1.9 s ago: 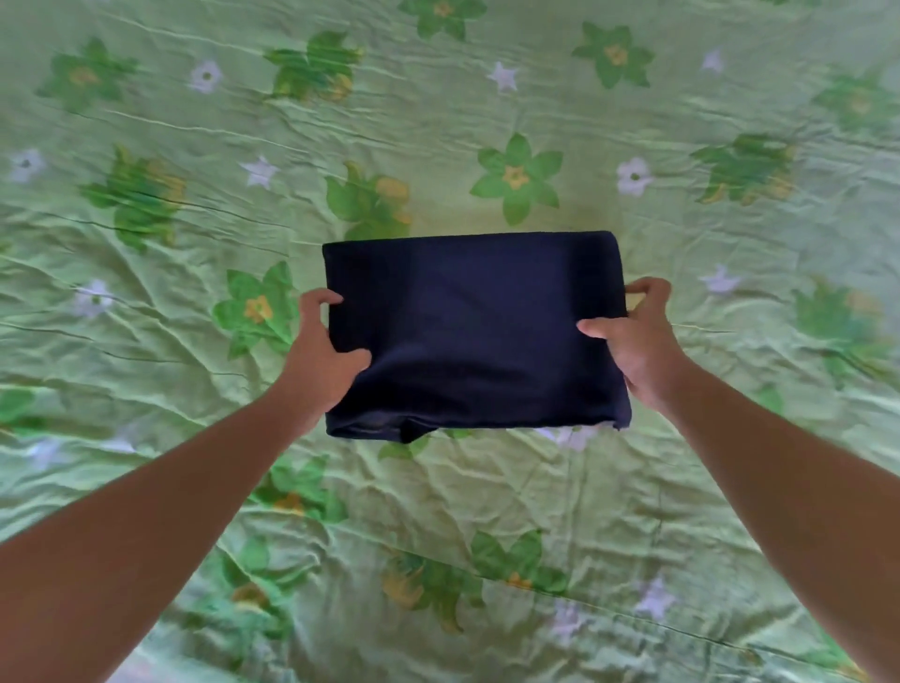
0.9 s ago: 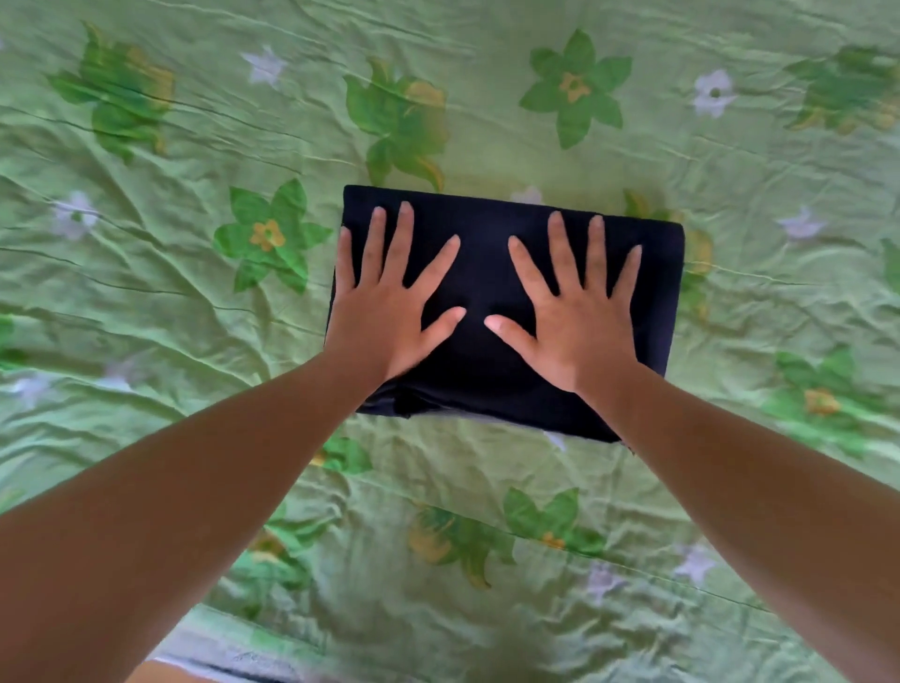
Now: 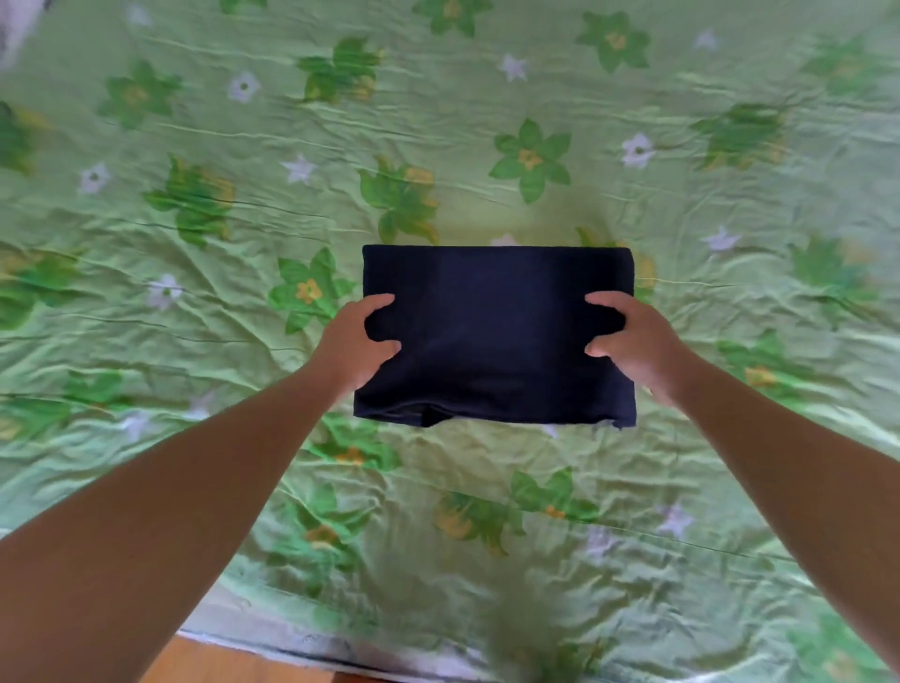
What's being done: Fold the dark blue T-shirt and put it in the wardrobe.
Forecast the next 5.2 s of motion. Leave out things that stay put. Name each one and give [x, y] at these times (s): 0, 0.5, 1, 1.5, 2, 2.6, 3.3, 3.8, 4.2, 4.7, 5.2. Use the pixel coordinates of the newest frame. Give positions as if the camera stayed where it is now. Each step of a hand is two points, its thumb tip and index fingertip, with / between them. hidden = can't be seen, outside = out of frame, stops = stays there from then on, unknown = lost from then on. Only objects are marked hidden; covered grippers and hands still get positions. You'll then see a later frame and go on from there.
dark blue T-shirt: [495, 335] [659, 222] hidden hidden hidden hidden hidden hidden hidden outside outside
left hand: [396, 346]/[391, 299] [405, 144]/outside unknown
right hand: [590, 352]/[583, 302] outside unknown

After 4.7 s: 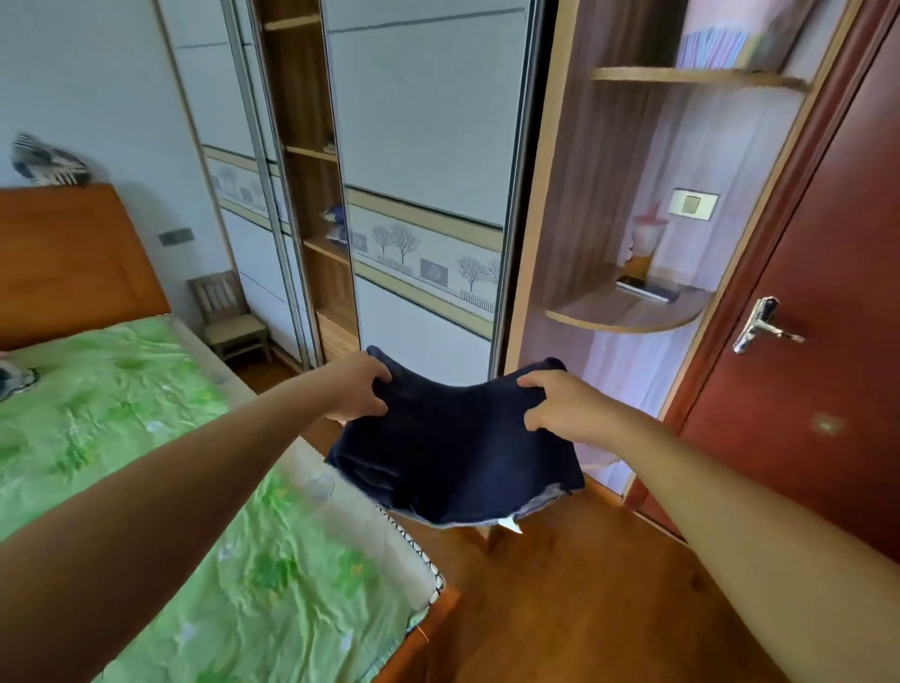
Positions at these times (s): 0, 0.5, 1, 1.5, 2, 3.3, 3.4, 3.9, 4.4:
dark blue T-shirt: [457, 451] [447, 328] [398, 263] [318, 246] [244, 199] [285, 118] [296, 119] [331, 114] [370, 103]
left hand: [384, 405]/[390, 378] [369, 338]/[366, 326] [328, 286]/[313, 273] [262, 263]/[249, 256] [196, 215]/[184, 210] [281, 108]/[283, 111] [294, 107]/[298, 108] [326, 101]/[332, 99] [357, 95]/[364, 91]
right hand: [528, 420]/[517, 374] [476, 320]/[456, 298] [408, 258]/[390, 241] [327, 244]/[312, 233] [258, 197]/[245, 192] [323, 113]/[326, 113] [331, 112]/[337, 112] [364, 103]/[366, 104] [401, 88]/[409, 89]

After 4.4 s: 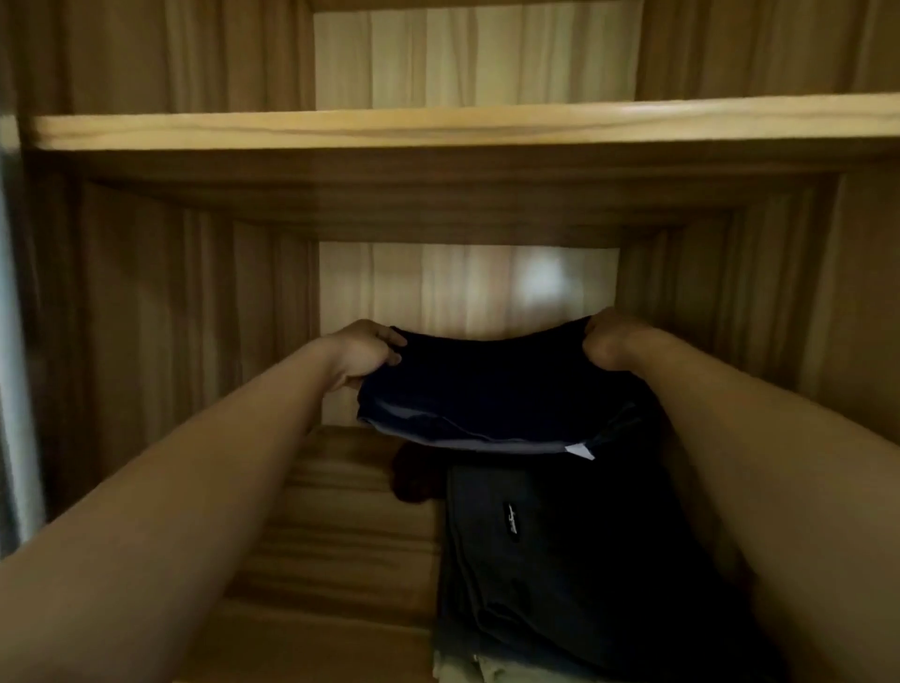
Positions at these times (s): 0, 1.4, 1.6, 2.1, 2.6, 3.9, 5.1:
dark blue T-shirt: [499, 390] [507, 401] [513, 401] [608, 438] [608, 438] [608, 438] hidden
white sliding wardrobe door: [11, 408] [11, 408] [11, 408] [11, 408] outside [186, 287] [358, 319]
left hand: [399, 358]/[409, 346] [461, 422]/[440, 402] [444, 442]/[424, 409] [367, 513]/[349, 475] [21, 536]/outside [434, 578]/[393, 436] [812, 676]/[825, 502]
right hand: [595, 345]/[592, 343] [514, 432]/[535, 418] [491, 458]/[505, 417] [483, 506]/[491, 453] [189, 467]/[262, 427] [408, 15]/outside outside

